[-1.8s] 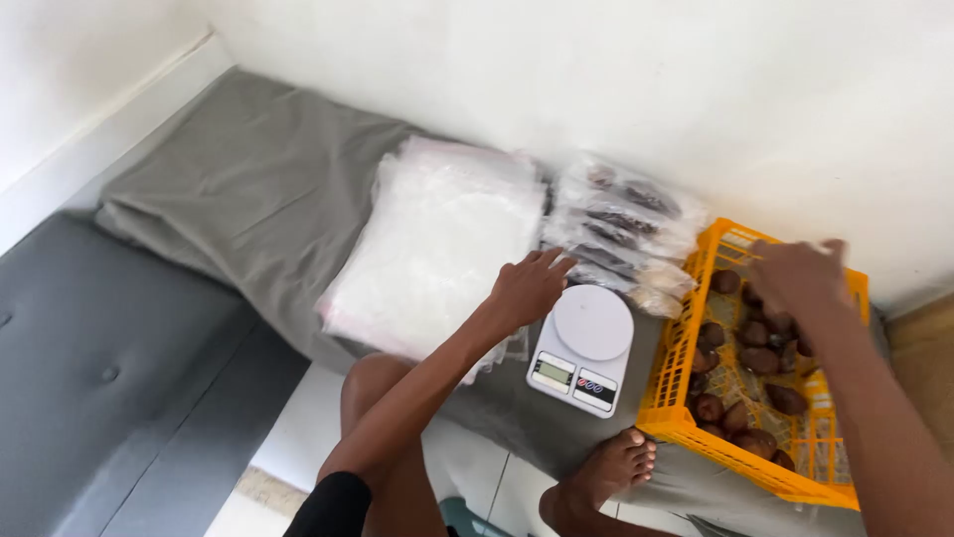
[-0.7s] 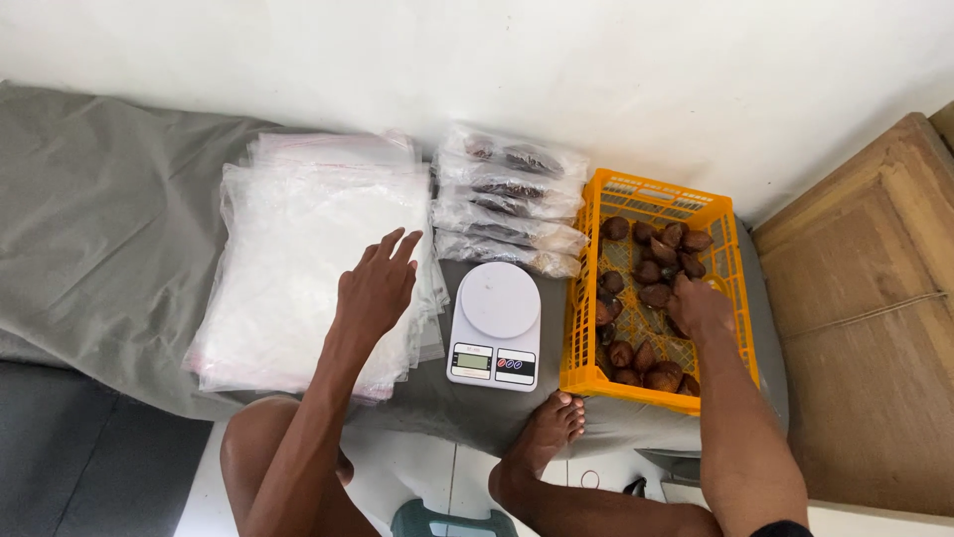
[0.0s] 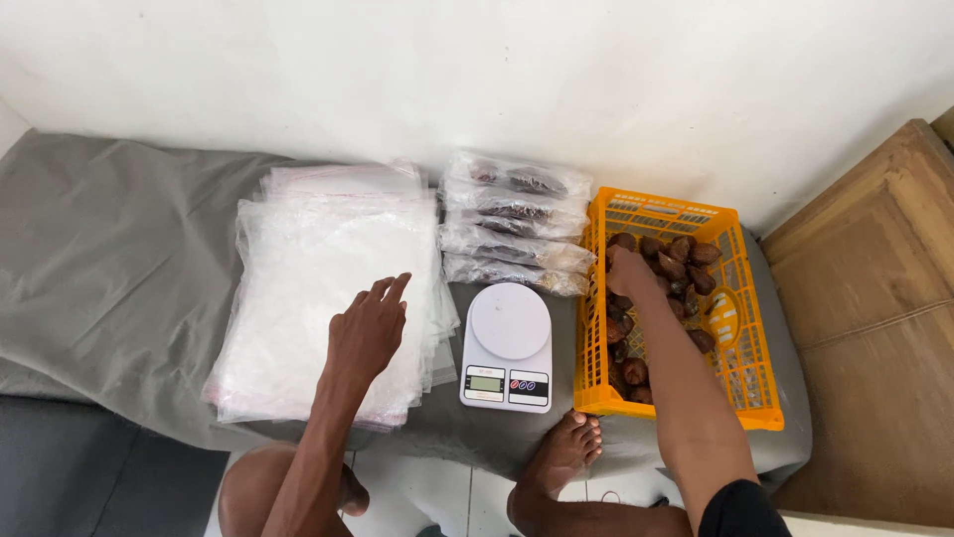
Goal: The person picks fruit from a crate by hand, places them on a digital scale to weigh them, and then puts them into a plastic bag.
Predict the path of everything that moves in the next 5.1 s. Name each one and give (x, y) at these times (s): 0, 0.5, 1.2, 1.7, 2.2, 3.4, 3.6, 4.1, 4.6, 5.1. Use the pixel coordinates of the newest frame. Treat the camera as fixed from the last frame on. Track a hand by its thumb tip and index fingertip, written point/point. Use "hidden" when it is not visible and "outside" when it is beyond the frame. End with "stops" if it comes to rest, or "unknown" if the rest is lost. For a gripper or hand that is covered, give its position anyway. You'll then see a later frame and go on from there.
brown teardrop-shaped salak fruit: hidden hidden (594, 197) (517, 263) (508, 266) (499, 297) stops
left hand: (398, 306)/(405, 280) (409, 309)/(416, 281) (445, 298)/(447, 263) (493, 310)/(480, 257) (507, 294)/(493, 260) (499, 309)/(489, 290) (498, 311)/(488, 293) (490, 320)/(477, 290) (456, 325)/(445, 297) (448, 319)/(432, 288)
right hand: (603, 276)/(607, 253) (609, 272)/(611, 256) (585, 217)/(615, 183) (519, 287)/(526, 256) (504, 283)/(521, 265) (559, 271)/(567, 247) (561, 272)/(566, 250) (673, 242)/(682, 237) (736, 279)/(735, 269) (641, 247)/(635, 234)

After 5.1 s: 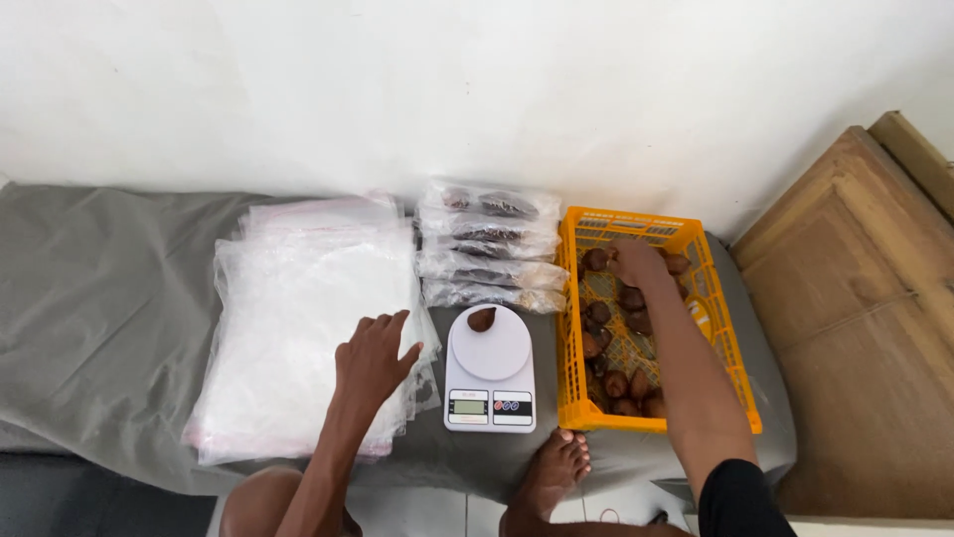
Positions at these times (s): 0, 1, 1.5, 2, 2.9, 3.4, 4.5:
plump brown salak fruit: (595, 260) (595, 260) (565, 246) (506, 316) (511, 345) stops
left hand: (422, 346)/(405, 316) (407, 348)/(395, 320) (478, 342)/(465, 296) (501, 351)/(494, 313) (510, 362)/(505, 334) (502, 353)/(507, 332) (462, 334)/(447, 292)
right hand: (612, 262)/(606, 250) (612, 275)/(613, 248) (567, 257)/(572, 240) (509, 330)/(515, 307) (554, 317)/(569, 293) (587, 299)/(601, 279) (691, 233)/(704, 226)

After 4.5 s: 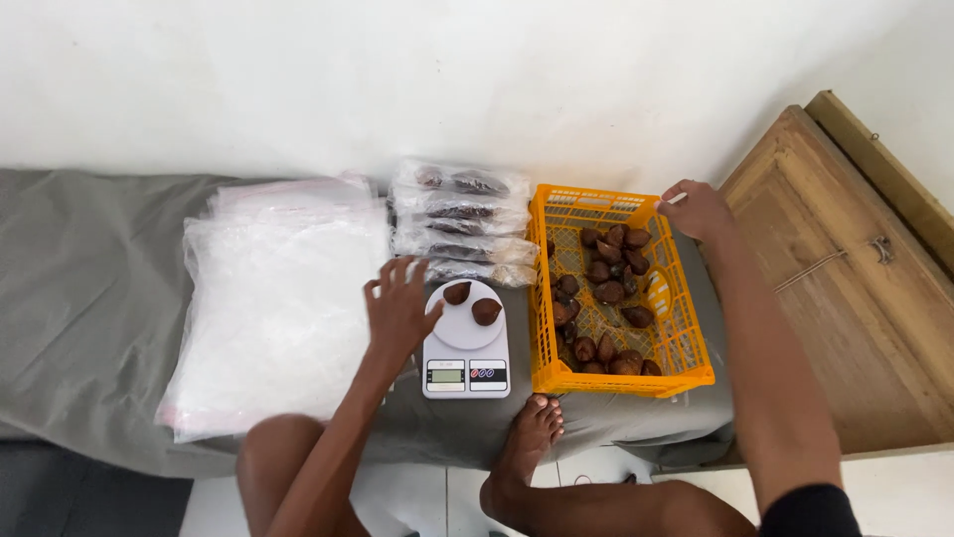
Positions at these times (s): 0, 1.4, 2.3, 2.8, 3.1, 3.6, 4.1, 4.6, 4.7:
brown pointed salak fruit: (637, 237) (636, 237) (586, 228) (468, 284) (438, 311) (452, 315) (456, 318) (459, 325) (461, 325)
left hand: (440, 304)/(424, 264) (406, 308)/(390, 261) (440, 324)/(427, 283) (456, 340)/(443, 278) (450, 341)/(442, 284) (456, 332)/(460, 295) (457, 334)/(460, 303) (453, 339)/(463, 316) (457, 338)/(465, 320)
right hand: (654, 205)/(665, 199) (649, 261)/(628, 231) (589, 223)/(595, 228) (491, 288)/(482, 274) (454, 325)/(458, 291) (453, 329)/(464, 301) (479, 290)/(485, 269) (487, 286)/(488, 260) (488, 285)/(489, 261)

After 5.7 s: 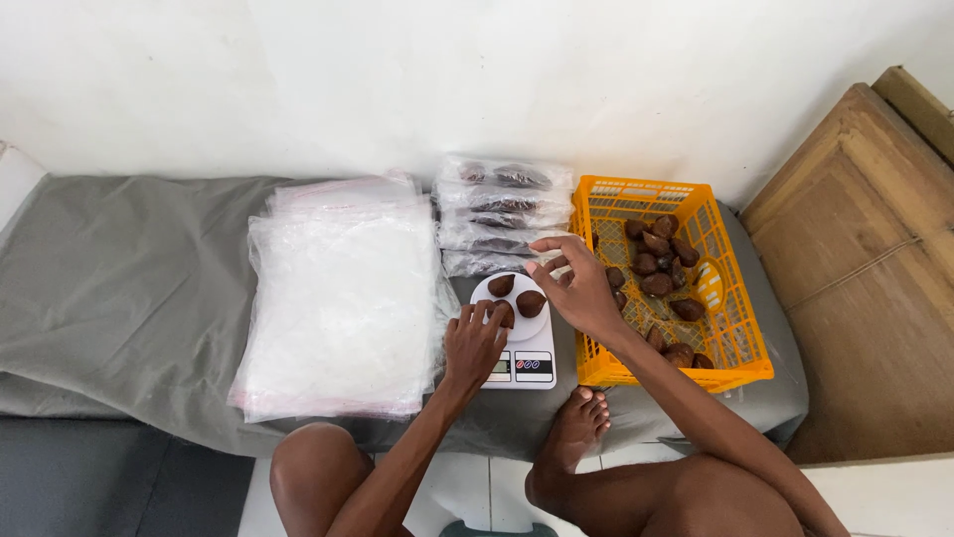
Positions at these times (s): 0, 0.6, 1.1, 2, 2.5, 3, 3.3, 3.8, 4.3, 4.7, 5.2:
clear plastic bag: (340, 307) (340, 307) (340, 307) (376, 279) (357, 277) (247, 249) (325, 256) (351, 264) (364, 248) (387, 277) (415, 274)
left hand: (504, 329)/(503, 309) (474, 306)/(462, 288) (378, 325)/(373, 318) (325, 279)/(336, 265) (288, 277)/(285, 259) (290, 305)/(309, 283) (331, 270)/(313, 247) (358, 276)/(350, 250) (228, 286)/(254, 243) (266, 294)/(255, 303) (354, 281)/(344, 305)
right hand: (531, 265)/(531, 245) (538, 263)/(539, 246) (535, 265)/(536, 251) (535, 263)/(532, 248) (510, 284)/(509, 247) (480, 320)/(478, 267) (503, 301)/(486, 283) (493, 299)/(490, 285) (515, 321)/(528, 314) (554, 269)/(550, 223) (486, 337)/(482, 302)

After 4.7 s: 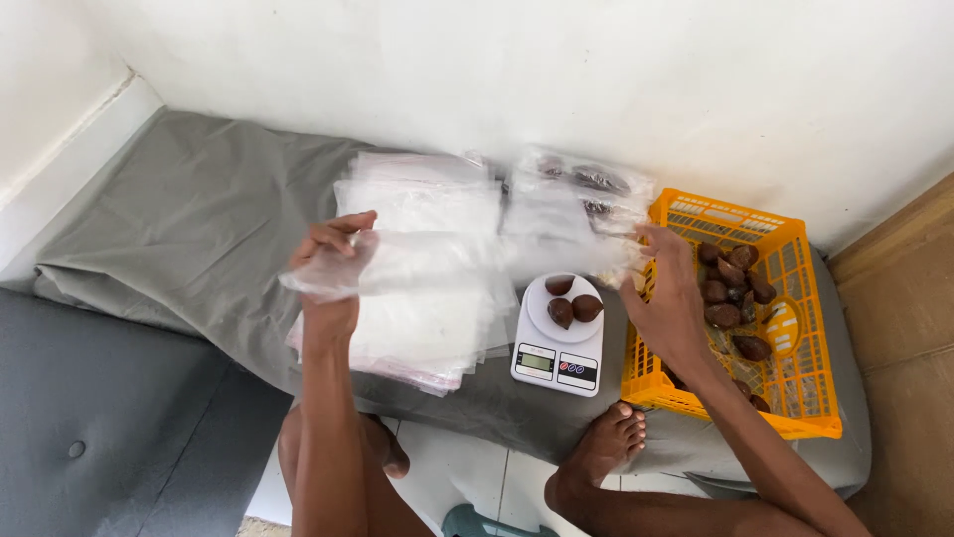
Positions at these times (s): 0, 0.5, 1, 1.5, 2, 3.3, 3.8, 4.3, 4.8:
clear plastic bag: (470, 251) (497, 252) (487, 259) (515, 265) (508, 257) (556, 148) (556, 169) (550, 193) (553, 214)
left hand: (357, 245)/(346, 252) (437, 249)/(426, 270) (442, 260)/(441, 273) (491, 297)/(486, 274) (460, 269)/(469, 261) (453, 237)/(444, 219) (483, 253)/(474, 246) (468, 240)/(473, 235) (458, 258)/(471, 245)
right hand: (633, 274)/(640, 228) (554, 328)/(557, 293) (547, 307)/(546, 305) (560, 302)/(573, 300) (559, 307)/(568, 264) (643, 260)/(646, 220) (632, 272)/(637, 250) (613, 264)/(621, 225) (649, 246)/(634, 229)

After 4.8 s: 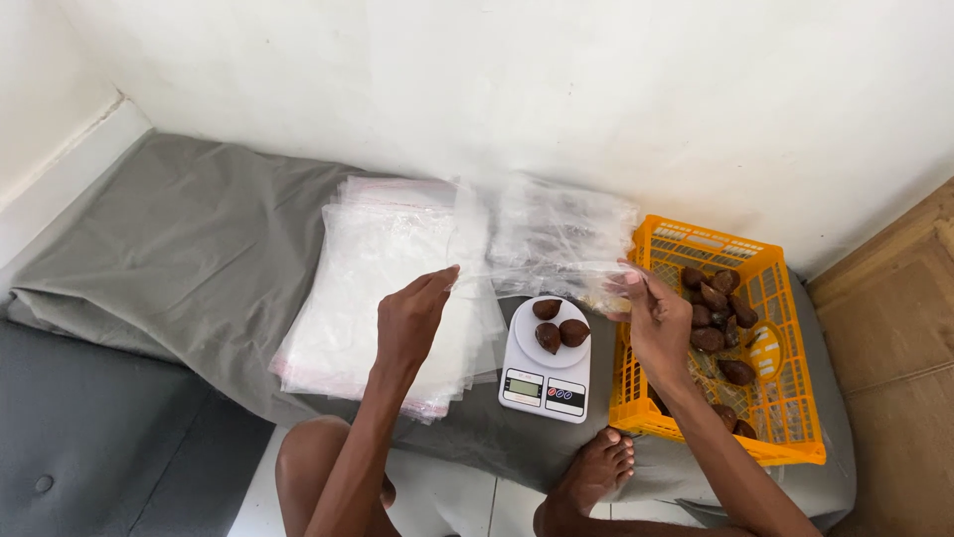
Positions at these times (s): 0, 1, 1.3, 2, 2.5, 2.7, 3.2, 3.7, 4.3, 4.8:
clear plastic bag: (541, 243) (535, 287) (532, 304) (537, 270) (541, 274) (542, 260) (551, 268) (547, 296) (537, 312) (545, 269)
left hand: (447, 286)/(460, 273) (445, 283)/(452, 281) (435, 284)/(435, 291) (457, 309)/(446, 289) (457, 266)/(431, 249) (458, 273)/(452, 269) (488, 293)/(478, 286) (484, 283)/(494, 286) (440, 275)/(443, 283) (481, 324)/(459, 305)
right hand: (634, 276)/(620, 258) (614, 292)/(605, 295) (619, 293)/(612, 299) (599, 318)/(606, 314) (630, 288)/(681, 268) (641, 286)/(647, 282) (609, 291)/(627, 282) (603, 292)/(601, 286) (633, 306)/(614, 303) (617, 307)/(622, 304)

